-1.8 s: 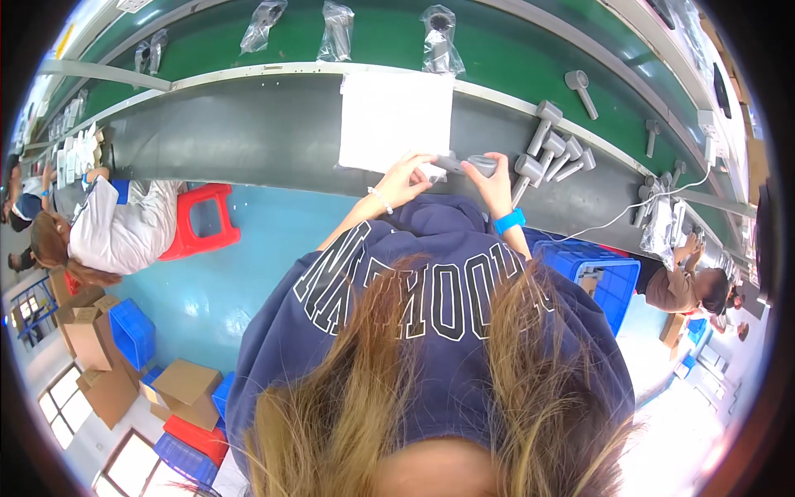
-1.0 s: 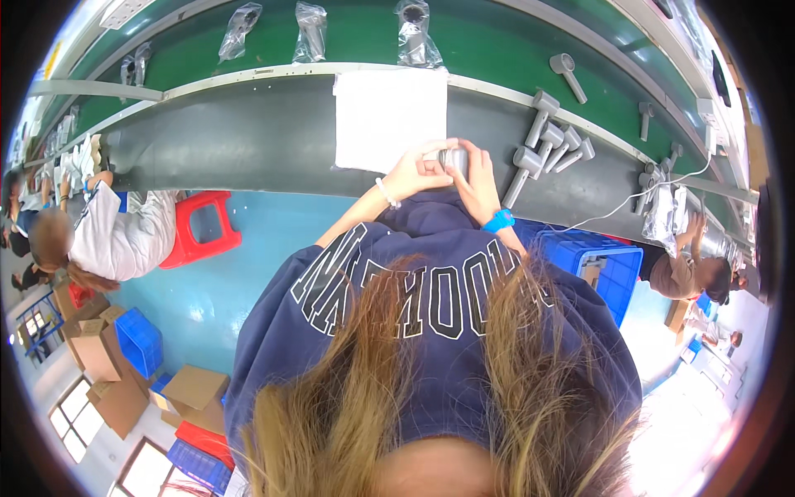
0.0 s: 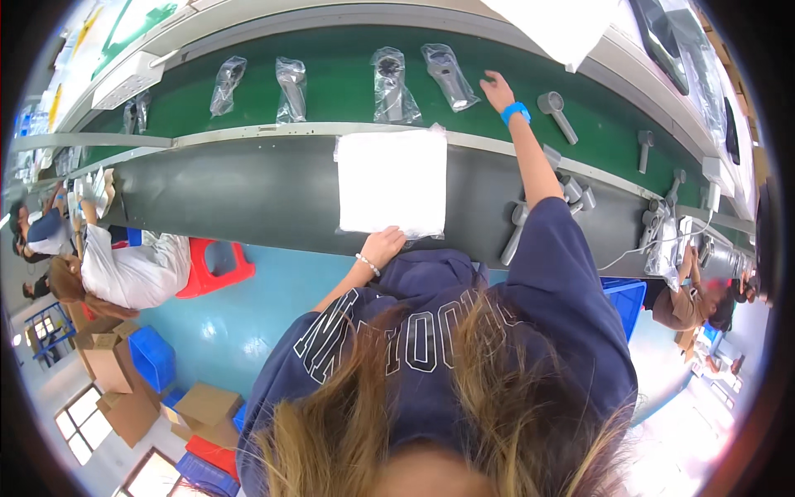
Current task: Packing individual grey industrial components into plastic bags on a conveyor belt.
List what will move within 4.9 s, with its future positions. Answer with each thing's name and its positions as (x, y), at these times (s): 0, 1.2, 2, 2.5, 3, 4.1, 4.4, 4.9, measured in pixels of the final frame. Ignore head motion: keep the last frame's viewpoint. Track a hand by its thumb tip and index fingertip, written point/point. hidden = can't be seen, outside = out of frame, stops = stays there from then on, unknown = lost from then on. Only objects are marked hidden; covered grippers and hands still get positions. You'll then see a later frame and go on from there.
grey hair-dryer-shaped component: (550, 157) (492, 191) (441, 221) (434, 229) (453, 150) (440, 81) stops
grey hair-dryer-shaped component: (556, 113) (556, 113) (556, 113) (556, 113) (556, 113) (500, 104) (514, 139) (464, 225)
clear plastic bag: hidden hidden (422, 231) (431, 233) (452, 154) (440, 83) stops
left hand: (399, 245)/(402, 238) (403, 219)/(406, 212) (430, 235)/(434, 206) (439, 247)/(446, 213) (418, 221)/(419, 200) (405, 238)/(410, 232) (401, 228)/(407, 224) (403, 218)/(407, 217)
right hand: (485, 81)/(487, 71) (492, 193)/(509, 173) (455, 222)/(456, 200) (440, 236)/(449, 208) (446, 154)/(460, 123) (505, 108)/(504, 103) (537, 137)/(517, 131) (484, 226)/(480, 207)

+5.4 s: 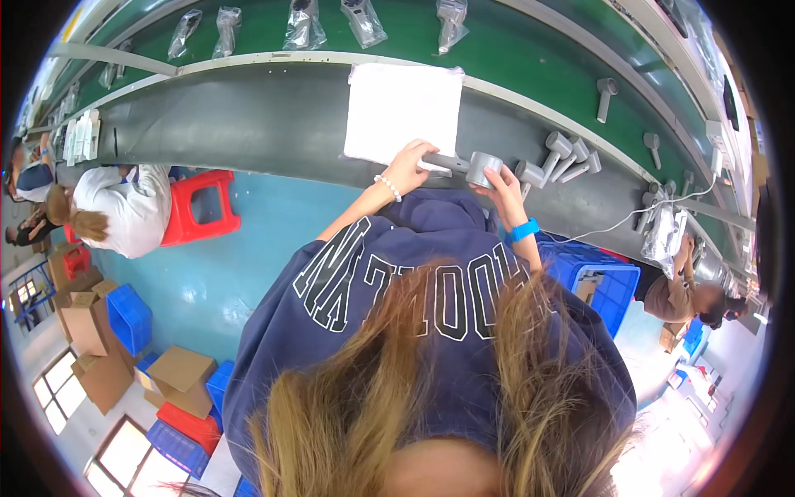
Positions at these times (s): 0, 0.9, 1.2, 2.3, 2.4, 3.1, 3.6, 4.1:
grey hair-dryer-shaped component: (472, 168) (478, 172) (473, 151) (470, 25) stops
grey hair-dryer-shaped component: (529, 178) (529, 178) (529, 178) (529, 178) (536, 179) (518, 173) (496, 190) (499, 195)
clear plastic bag: (434, 166) (471, 174) (471, 152) (465, 27) stops
left hand: (425, 169)/(439, 150) (468, 191)/(487, 160) (454, 156)/(459, 129) (407, 178)/(413, 172) (409, 176)/(417, 168) (409, 160)/(408, 152) (403, 164)/(410, 162) (415, 154)/(416, 151)
right hand: (489, 168)/(481, 162) (464, 177)/(494, 156) (458, 180)/(470, 142) (521, 194)/(522, 169) (523, 196)/(525, 169) (510, 168)/(531, 152) (484, 196)/(502, 173) (485, 197)/(492, 182)

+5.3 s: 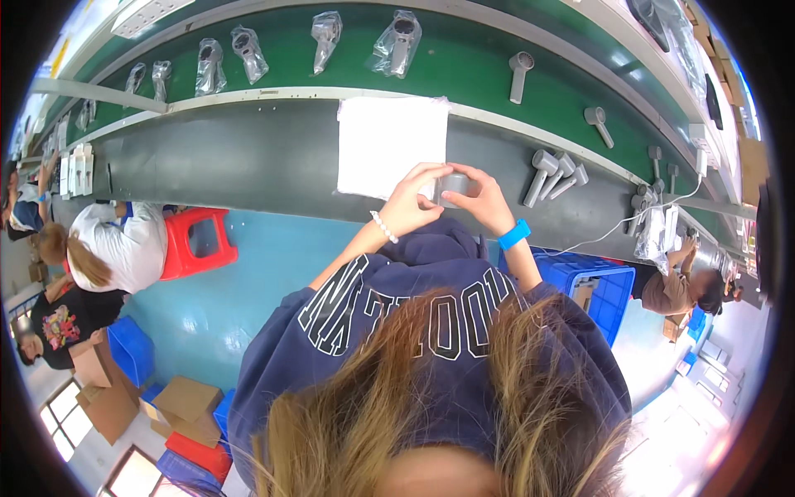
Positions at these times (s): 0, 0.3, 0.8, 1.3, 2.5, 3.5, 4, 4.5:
grey hair-dryer-shaped component: (450, 189) (449, 162) (448, 62) (394, 58) stops
grey hair-dryer-shaped component: (519, 73) (519, 73) (519, 73) (493, 80) (456, 119) (442, 190) (453, 206) (454, 226)
clear plastic bag: (431, 193) (441, 161) (445, 63) (397, 61) stops
clear plastic bag: hidden hidden hidden hidden hidden (424, 195) (447, 207) (452, 229)
left hand: (438, 208)/(451, 171) (444, 185)/(456, 149) (406, 198)/(415, 183) (398, 212)/(397, 207) (397, 186)/(399, 177) (433, 211)/(434, 181) (449, 224)/(457, 188) (452, 236)/(472, 211)
right hand: (446, 194)/(451, 168) (443, 182)/(461, 143) (451, 62)/(461, 59) (480, 61)/(490, 48) (480, 134)/(466, 121) (448, 188)/(447, 174) (454, 207)/(457, 190) (453, 220)/(455, 199)

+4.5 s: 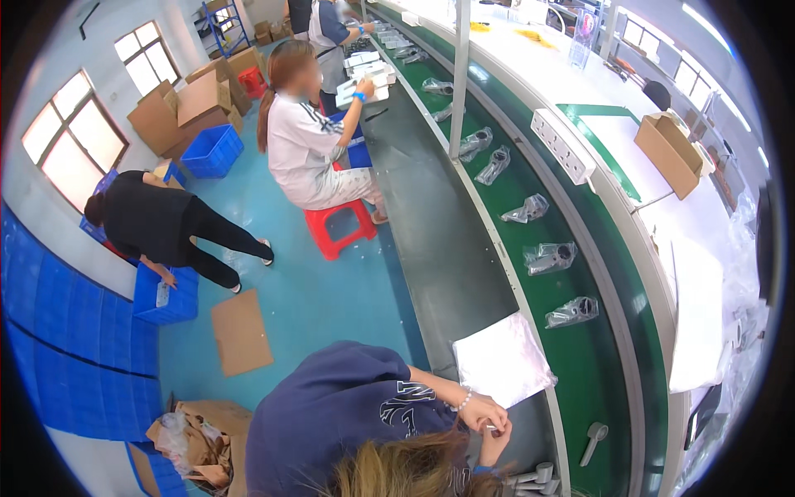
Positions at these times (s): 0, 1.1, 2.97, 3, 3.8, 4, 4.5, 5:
grey hair-dryer-shaped component: (492, 427) (588, 367) stops
grey hair-dryer-shaped component: (594, 440) (594, 440) (489, 464) (487, 467) (493, 472) (490, 469) (493, 458) (494, 444)
clear plastic bag: (491, 427) (584, 365) stops
clear plastic bag: hidden hidden hidden hidden hidden hidden (477, 407) (487, 427)
left hand: (478, 430)/(505, 431) (459, 407)/(468, 407) (468, 408)/(475, 411) (468, 408)/(474, 410) (479, 405)/(488, 412) (482, 401)/(496, 409) (477, 402)/(487, 405) (476, 431)/(498, 429)
right hand: (487, 423)/(502, 415) (599, 376)/(602, 378) (491, 470)/(484, 462) (489, 472)/(484, 464) (495, 470)/(490, 460) (494, 466)/(491, 453) (494, 460)/(500, 453) (492, 440)/(501, 435)

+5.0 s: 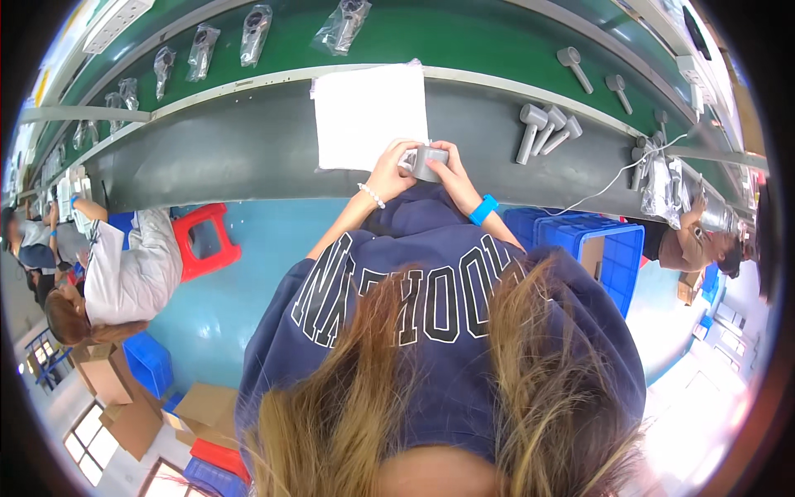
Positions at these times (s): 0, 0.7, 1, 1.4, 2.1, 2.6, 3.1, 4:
grey hair-dryer-shaped component: (427, 163) (451, 123) (455, 115) (465, 95) (414, 40) outside (245, 28) (245, 28)
grey hair-dryer-shaped component: (530, 128) (530, 128) (530, 128) (530, 128) (530, 128) (530, 128) (528, 145) (515, 140)
clear plastic bag: (409, 162) (446, 127) (448, 123) (448, 108) (411, 55) outside (239, 31) (239, 31)
left hand: (414, 176)/(422, 148) (424, 165)/(446, 133) (428, 161)/(450, 134) (438, 142)/(453, 109) (398, 90)/(393, 63) (398, 185)/(403, 178) (406, 176)/(407, 170) (405, 157)/(409, 152)
right hand: (431, 160)/(433, 146) (427, 149)/(447, 134) (427, 148)/(436, 131) (442, 129)/(444, 115) (412, 101)/(415, 67) (398, 28)/(407, 18) (532, 138)/(537, 119) (518, 143)/(531, 121)

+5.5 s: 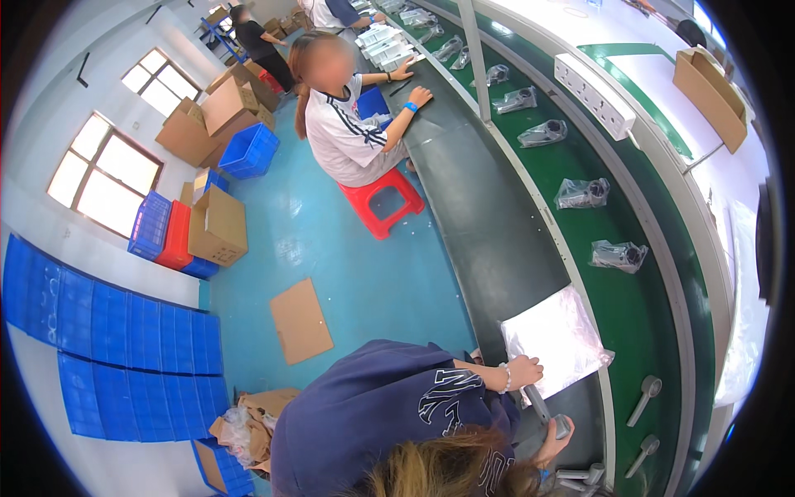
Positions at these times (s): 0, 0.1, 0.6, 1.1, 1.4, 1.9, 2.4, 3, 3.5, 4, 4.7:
grey hair-dryer-shaped component: (551, 416) (551, 416) (553, 422) (547, 406) (550, 403) (575, 378) (628, 309) (634, 301) stops
grey hair-dryer-shaped component: (646, 396) (646, 396) (646, 396) (646, 396) (646, 396) (646, 396) (646, 396) (666, 338) (648, 396) (613, 426) (571, 440)
clear plastic bag: hidden hidden (537, 402) (541, 397) (548, 399) (571, 377) (623, 307) (631, 300) stops
left hand: (527, 379)/(531, 377) (525, 381)/(532, 378) (523, 399)/(536, 397) (525, 409)/(554, 393) (528, 408)/(557, 396) (561, 380)/(581, 367) (520, 381)/(530, 382) (511, 380)/(517, 380) (530, 379)/(530, 377) (531, 375)/(534, 379) (530, 379)/(542, 374)
right hand: (552, 421)/(564, 416) (553, 419)/(563, 416) (552, 418)/(561, 419) (545, 413)/(558, 405) (537, 407)/(556, 402) (542, 393)/(576, 371) (631, 310)/(642, 304) (633, 347)/(643, 352) (627, 406)/(633, 402) (595, 434)/(596, 423) (571, 434)/(568, 416)

